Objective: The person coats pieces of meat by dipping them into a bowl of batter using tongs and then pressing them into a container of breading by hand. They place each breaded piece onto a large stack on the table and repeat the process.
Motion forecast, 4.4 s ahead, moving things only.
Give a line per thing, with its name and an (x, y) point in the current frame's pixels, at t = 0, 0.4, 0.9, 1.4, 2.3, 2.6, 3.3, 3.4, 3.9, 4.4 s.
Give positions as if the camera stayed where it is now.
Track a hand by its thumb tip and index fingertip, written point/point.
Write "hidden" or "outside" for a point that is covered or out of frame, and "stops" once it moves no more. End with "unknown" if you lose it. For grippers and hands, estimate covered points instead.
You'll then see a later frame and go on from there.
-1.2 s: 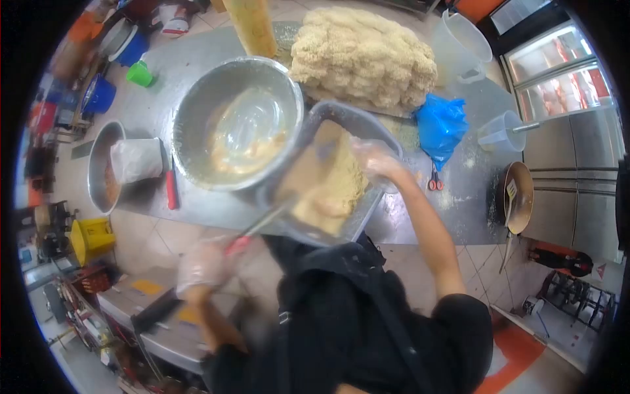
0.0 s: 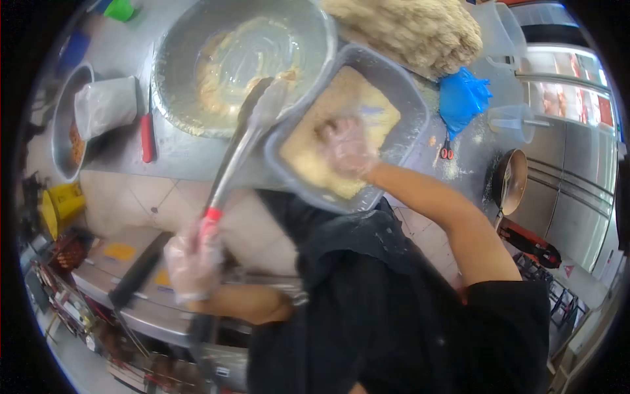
metal tongs with red handle: (232, 163) (225, 159) (228, 128) (234, 131) (234, 134) (226, 138) (223, 135) (223, 134) (225, 140) (223, 126)
breaded piece of meat: hidden hidden hidden hidden hidden hidden (329, 127) (345, 137) (388, 106) outside
left hand: (211, 225)/(205, 221) (206, 217)/(202, 215) (208, 179)/(199, 176) (211, 184)/(203, 181) (214, 185)/(207, 180) (206, 187)/(197, 182) (202, 190)/(195, 186) (203, 191)/(196, 187) (206, 193)/(199, 189) (201, 181)/(195, 184)
right hand: (324, 143)/(324, 129) (301, 139)/(312, 120) (353, 163)/(366, 149) (327, 153)/(326, 144) (314, 164)/(319, 159) (329, 129)/(330, 130) (324, 134)/(328, 110) (336, 144)/(335, 122) (398, 113)/(393, 83) outside

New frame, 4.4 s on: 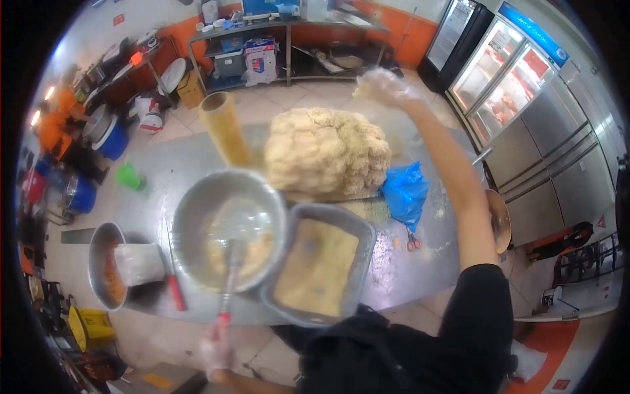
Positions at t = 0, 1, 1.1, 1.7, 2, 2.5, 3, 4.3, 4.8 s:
metal tongs with red handle: (229, 286) (227, 265) (224, 264) (235, 250) (241, 245) (239, 253) stops
breaded piece of meat: (364, 92) (359, 127) hidden hidden hidden hidden hidden hidden hidden
left hand: (222, 319)/(219, 322) (220, 297)/(216, 301) (220, 289)/(217, 295) (242, 259)/(234, 268) (244, 264)/(238, 269) (312, 363)/(275, 349) (320, 374)/(317, 371) (396, 321)/(390, 323) (416, 344)/(411, 341)
right hand: (368, 85)/(364, 84) (355, 120)/(348, 114) (351, 114)/(345, 105) (379, 176)/(376, 165) (334, 243)/(323, 243) (280, 323)/(270, 315) (298, 347)/(290, 356) (423, 332)/(410, 322) (406, 318)/(403, 317)

